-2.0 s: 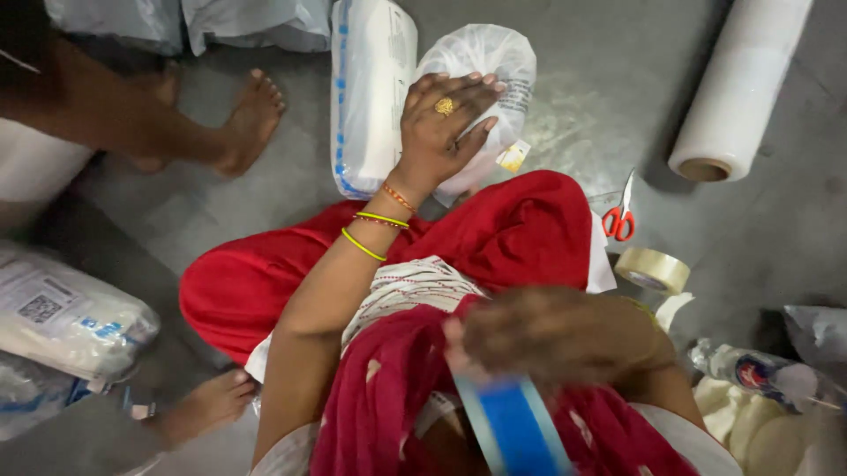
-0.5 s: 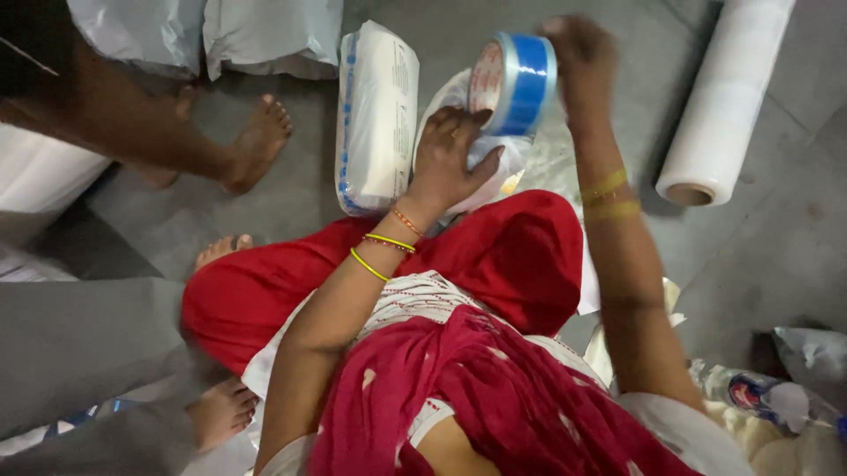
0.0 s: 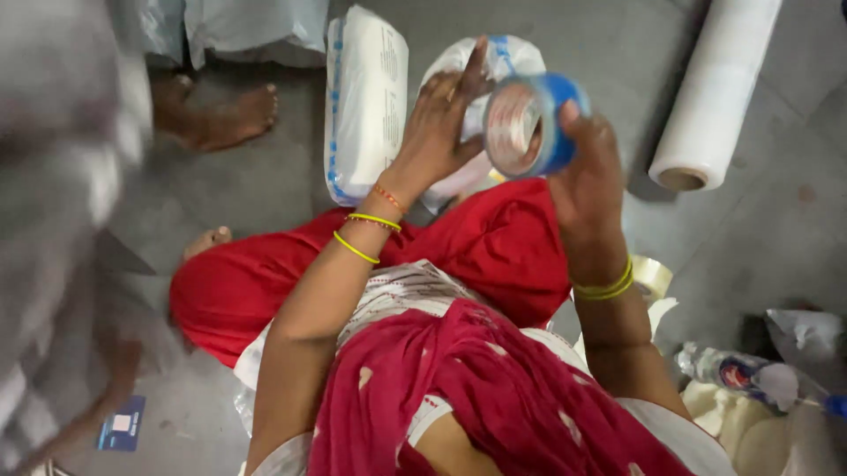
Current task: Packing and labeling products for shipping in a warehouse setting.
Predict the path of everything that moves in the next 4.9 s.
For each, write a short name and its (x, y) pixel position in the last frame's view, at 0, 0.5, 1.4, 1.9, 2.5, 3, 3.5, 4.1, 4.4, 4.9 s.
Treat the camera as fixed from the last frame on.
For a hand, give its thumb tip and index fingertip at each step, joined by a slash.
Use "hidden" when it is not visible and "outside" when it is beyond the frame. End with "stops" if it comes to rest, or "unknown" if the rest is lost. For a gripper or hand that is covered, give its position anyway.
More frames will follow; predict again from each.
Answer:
blue printed tape roll: (533, 126) (470, 181) (463, 206) (472, 99) (447, 149) (452, 111) (429, 201) (442, 149) (479, 71) outside
white package with blue tape: (476, 106) (487, 105) (469, 114) (456, 75) (470, 62) (436, 46) (437, 65) (420, 61) (434, 73) (427, 72)
left hand: (487, 142)/(478, 55) (493, 106)/(479, 21) (494, 139)/(505, 92) (495, 52)/outside (486, 33)/outside (454, 65)/(384, 20) (443, 62)/(388, 38) (383, 121)/(423, 118) (396, 101)/(430, 106) (452, 158)/(446, 119)
right hand: (581, 107)/(561, 103) (482, 173)/(470, 165) (473, 194)/(467, 192) (485, 85)/(474, 97) (444, 157)/(444, 147) (459, 111)/(447, 114) (423, 199)/(427, 195) (443, 154)/(438, 145) (492, 61)/(468, 62) outside

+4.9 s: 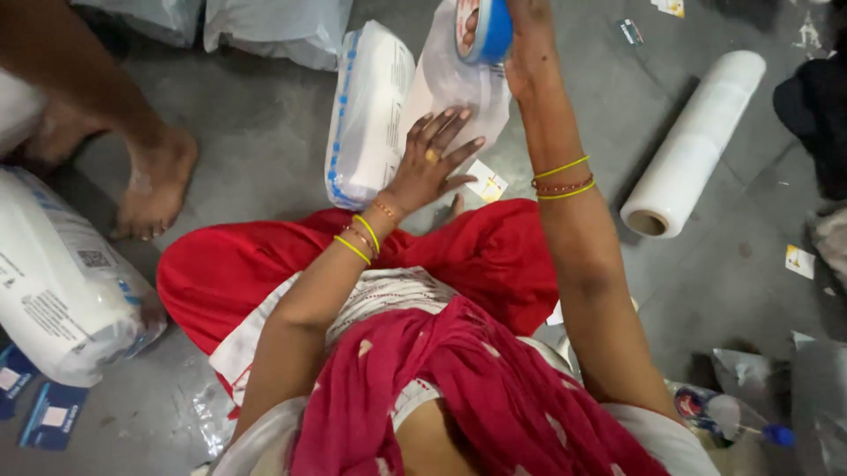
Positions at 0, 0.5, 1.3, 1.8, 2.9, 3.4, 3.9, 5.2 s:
blue printed tape roll: (483, 26) (484, 14) (492, 99) (436, 190) (420, 193) (407, 226) (405, 225) (403, 236)
red-handled scissors: (594, 246) (594, 246) (594, 246) (594, 246) (594, 246) (594, 246) (591, 239) (467, 214)
left hand: (470, 170)/(471, 133) (477, 97)/(453, 49) (483, 64)/(501, 49) unknown
right hand: outside/(484, 3) (500, 4)/(477, 12) (489, 96)/(476, 100) (423, 189)/(418, 195) (418, 172)/(436, 114) (508, 165)/(513, 154) (578, 248)/(589, 249) (467, 221)/(466, 214)

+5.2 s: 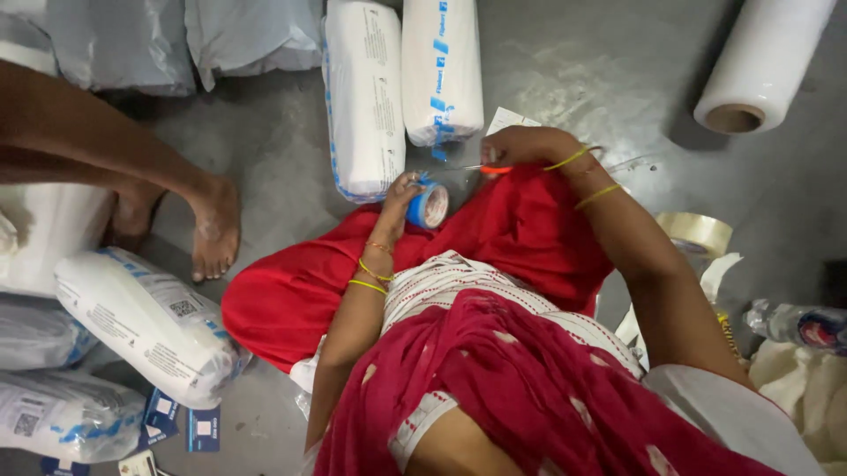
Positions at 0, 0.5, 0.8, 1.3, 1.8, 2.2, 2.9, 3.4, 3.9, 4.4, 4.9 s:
blue printed tape roll: (426, 205) (423, 196) (416, 187) (440, 154) (625, 117) (623, 128) (657, 119) stops
white package with blue tape: (441, 63) (441, 63) (459, 43) (460, 35) (460, 35) (460, 35) (467, 47) (423, 65) (432, 112) (426, 138) (426, 138)
white package with blue tape and printed text: (364, 99) (364, 99) (364, 99) (364, 99) (364, 99) (366, 109) (368, 107) (375, 72) stops
red-handled scissors: (479, 168) (747, 113) stops
folded white shipping label: hidden hidden hidden hidden hidden hidden hidden hidden (687, 224) (641, 203) (594, 155)
left hand: (422, 188)/(420, 178) (415, 188)/(412, 176) (411, 185)/(406, 165) (452, 164)/(428, 127) (436, 202)/(414, 143) (425, 190)/(421, 138) (425, 143)/(405, 109) (427, 141)/(391, 108) (402, 201)/(382, 171) (427, 162)/(424, 135) (514, 136)/(507, 88)
right hand: (491, 170)/(489, 163) (462, 145)/(457, 144) (442, 164)/(440, 158) (456, 135)/(460, 136) (647, 119)/(650, 123) (642, 137)/(646, 138) (459, 86)/(505, 57) (421, 139)/(462, 91) (618, 169)/(624, 152) (640, 216)/(651, 199) (591, 201)/(601, 169)

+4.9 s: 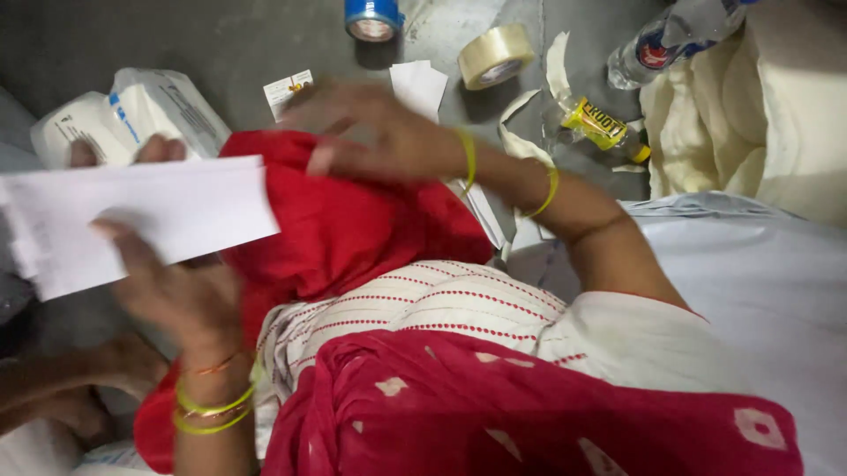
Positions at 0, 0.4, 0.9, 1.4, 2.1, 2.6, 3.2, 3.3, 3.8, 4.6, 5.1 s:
folded white shipping label: (139, 222) (83, 251) (110, 220) (130, 247) (48, 285) (73, 332) outside outside (75, 320) (104, 354) (179, 312)
shipping label with QR code: (482, 212) (492, 210) (298, 174) (176, 184) (17, 226) (41, 294) outside outside (94, 276) (106, 304) (174, 281)
stack of white shipping labels: (418, 90) (418, 90) (418, 90) (418, 90) (383, 21) (159, 88) (190, 210) (190, 209) (147, 216) (96, 207) (225, 264)
left hand: (107, 225)/(90, 160) (6, 266)/(24, 203) (126, 197)/(155, 150) (198, 222)/(171, 188) (64, 253)/(37, 230) (67, 304)/(56, 285) outside outside (114, 278)/(106, 257) (131, 315)/(119, 290) (175, 298)/(162, 277)
right hand: (329, 179)/(317, 140) (457, 171)/(459, 169) (299, 79)/(308, 73) (318, 45)/(296, 20) (377, 2)/outside (172, 49)/(169, 46) (186, 183)/(187, 174) (189, 181)/(194, 172) (168, 183)/(167, 176) (148, 149)/(144, 134) (178, 259)/(126, 220)

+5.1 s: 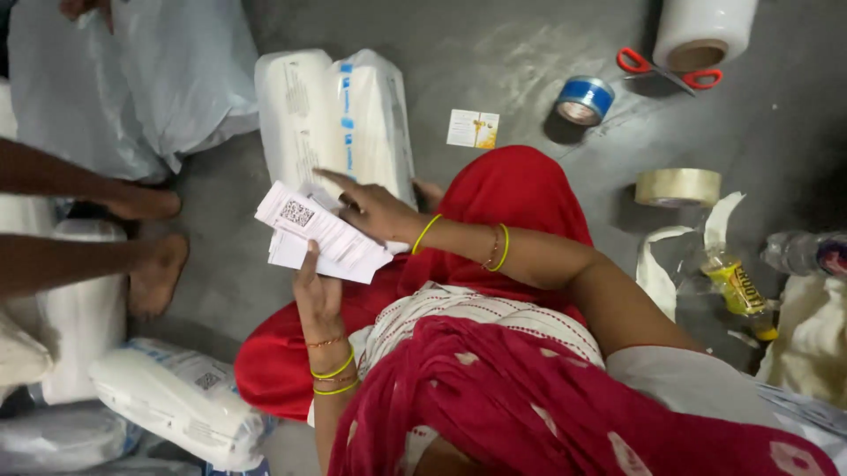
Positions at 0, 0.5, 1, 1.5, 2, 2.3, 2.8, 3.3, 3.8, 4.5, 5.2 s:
folded white shipping label: (318, 258) (295, 262) (308, 263) (309, 252) (328, 247) (335, 248) (313, 243) (303, 240) (302, 233) (340, 228) (386, 219)
shipping label with QR code: (322, 230) (287, 236) (310, 236) (312, 224) (331, 224) (329, 209) (347, 132) (385, 112) (371, 137) (369, 150) (360, 143)
stack of white shipping labels: (386, 235) (359, 179) (473, 120) (448, 142) stops
left hand: (314, 244)/(307, 221) (283, 251)/(281, 223) (303, 255)/(302, 238) (306, 238)/(302, 224) (325, 234)/(320, 218) (313, 236)/(318, 217) (284, 249)/(287, 238) (296, 248)/(286, 243) (298, 246)/(288, 238) (323, 231)/(318, 223) (380, 206)/(367, 184)
right hand: (337, 213)/(317, 167) (372, 159)/(360, 139) (479, 113)/(454, 102) (445, 143)/(421, 132) (328, 223)/(334, 207) (327, 211)/(319, 202) (356, 133)/(357, 130) (394, 112)/(400, 101) (375, 137)/(393, 120) (367, 175)/(347, 146) (342, 133)/(326, 101)

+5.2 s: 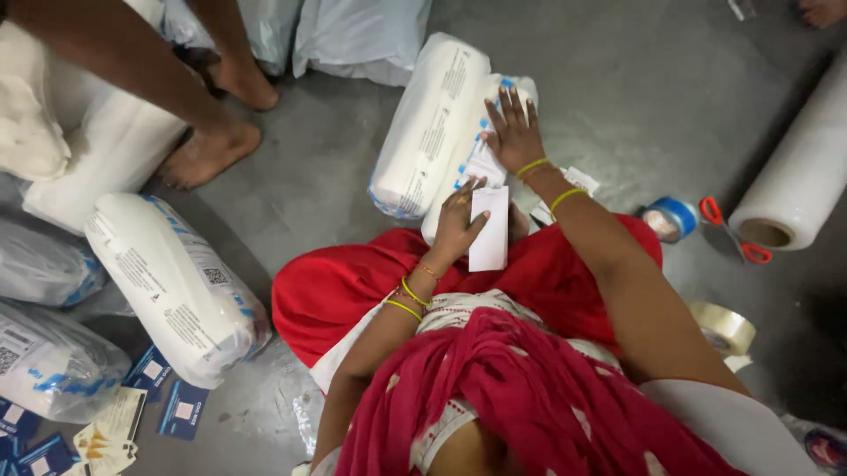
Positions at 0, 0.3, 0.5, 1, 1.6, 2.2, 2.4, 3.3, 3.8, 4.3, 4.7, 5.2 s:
folded white shipping label: (488, 229) (488, 224) (491, 227) (477, 222) (416, 172) (427, 169) (435, 175) (417, 119) (431, 128) (417, 114) stops
left hand: (490, 215)/(488, 191) (487, 211)/(486, 201) (487, 214)/(482, 202) (475, 210)/(473, 198) (401, 174)/(398, 160) (415, 168)/(421, 157) (418, 171)/(421, 158) (408, 112)/(395, 87) (413, 124)/(418, 92) (446, 127)/(449, 92) (436, 128)/(437, 94) (437, 129)/(435, 96)
right hand: (483, 137)/(486, 103) (466, 173)/(454, 148) (467, 155)/(459, 129) (463, 169)/(462, 136) (464, 184)/(456, 153) (465, 179)/(463, 155) (468, 173)/(465, 147) (468, 171)/(470, 151) (464, 182)/(466, 160) stops

